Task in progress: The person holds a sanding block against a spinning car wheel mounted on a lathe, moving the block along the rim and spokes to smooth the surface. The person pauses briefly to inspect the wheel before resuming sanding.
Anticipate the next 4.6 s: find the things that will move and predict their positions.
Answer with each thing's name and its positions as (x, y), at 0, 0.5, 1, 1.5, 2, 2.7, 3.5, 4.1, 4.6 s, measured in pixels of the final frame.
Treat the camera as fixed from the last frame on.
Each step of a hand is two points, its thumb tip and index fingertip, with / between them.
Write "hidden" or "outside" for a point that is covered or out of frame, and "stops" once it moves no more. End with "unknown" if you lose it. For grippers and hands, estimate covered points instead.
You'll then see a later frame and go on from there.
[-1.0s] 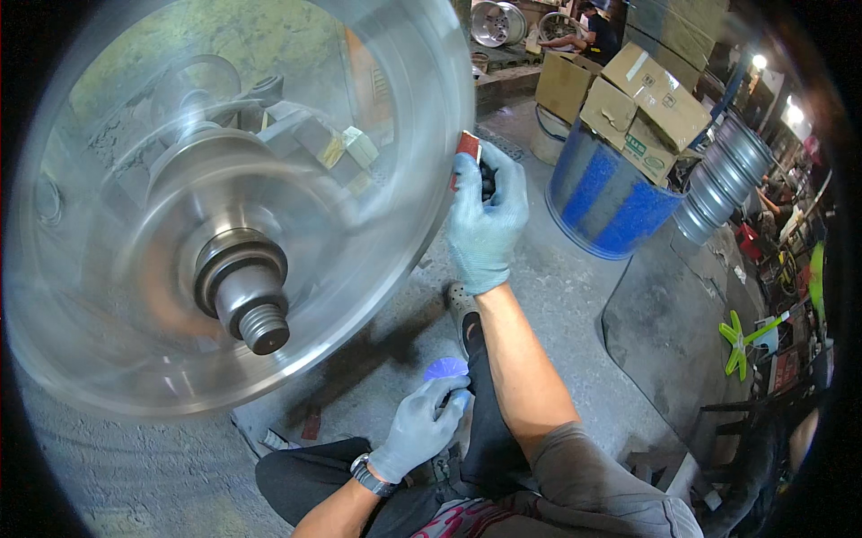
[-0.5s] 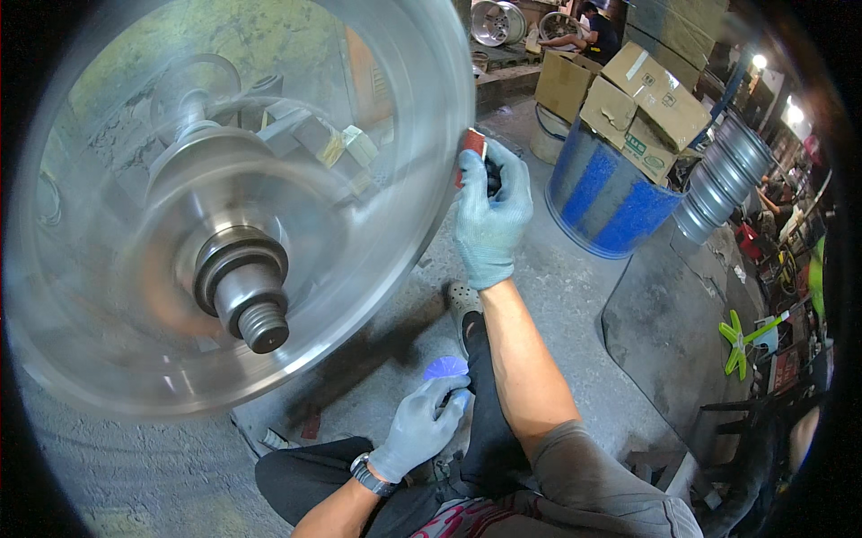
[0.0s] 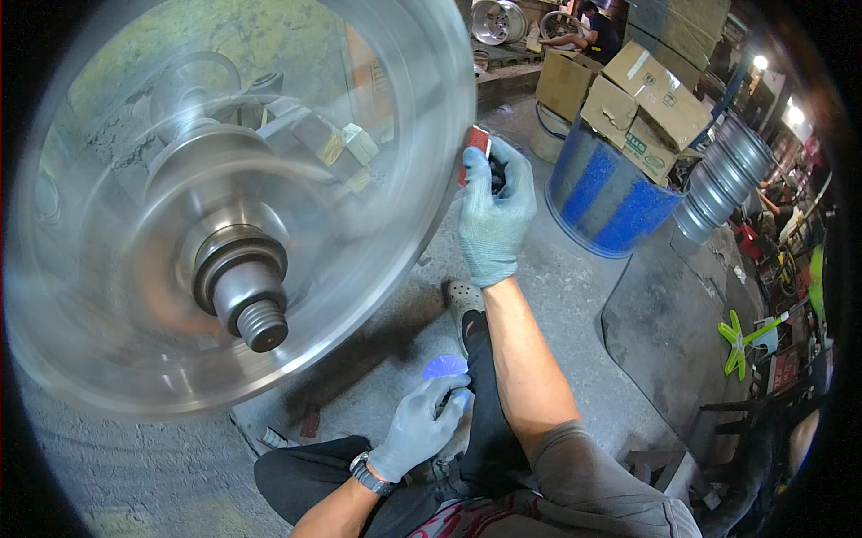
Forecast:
red sanding block: (480, 153) (473, 157) (464, 162) (465, 160) (461, 160) (458, 163) (442, 167) (447, 166) (431, 171)
right hand: (472, 155)/(478, 142) (465, 160)/(471, 145) (454, 165)/(462, 148) (455, 165)/(463, 147) (451, 167)/(461, 149) (447, 168)/(459, 151) (432, 173)/(443, 156) (437, 172)/(448, 155) (419, 179)/(432, 160)

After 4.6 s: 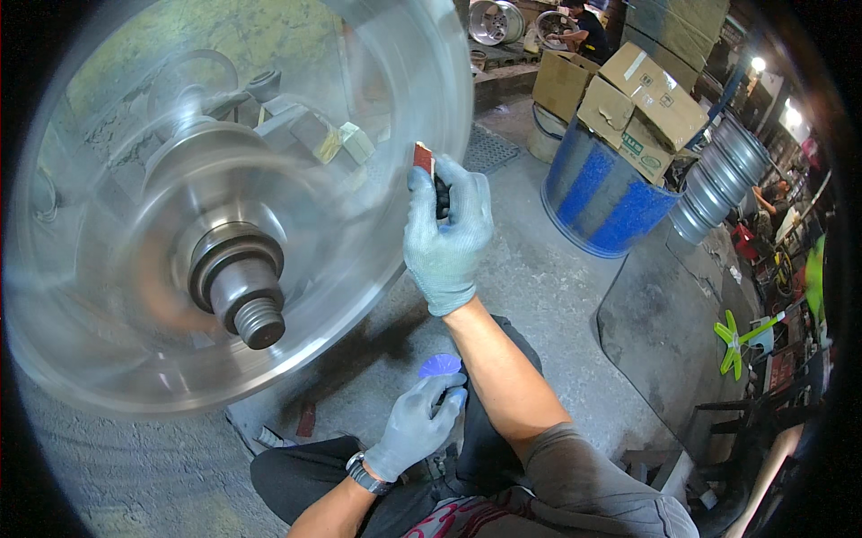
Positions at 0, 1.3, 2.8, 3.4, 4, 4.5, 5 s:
red sanding block: (428, 169) (432, 168) (462, 159) (468, 157) (458, 160) (440, 166) (430, 168)
right hand: (416, 178)/(429, 158) (420, 173)/(432, 156) (452, 162)/(463, 146) (459, 160)/(468, 145) (449, 163)/(460, 147) (431, 171)/(441, 154) (421, 175)/(431, 154)

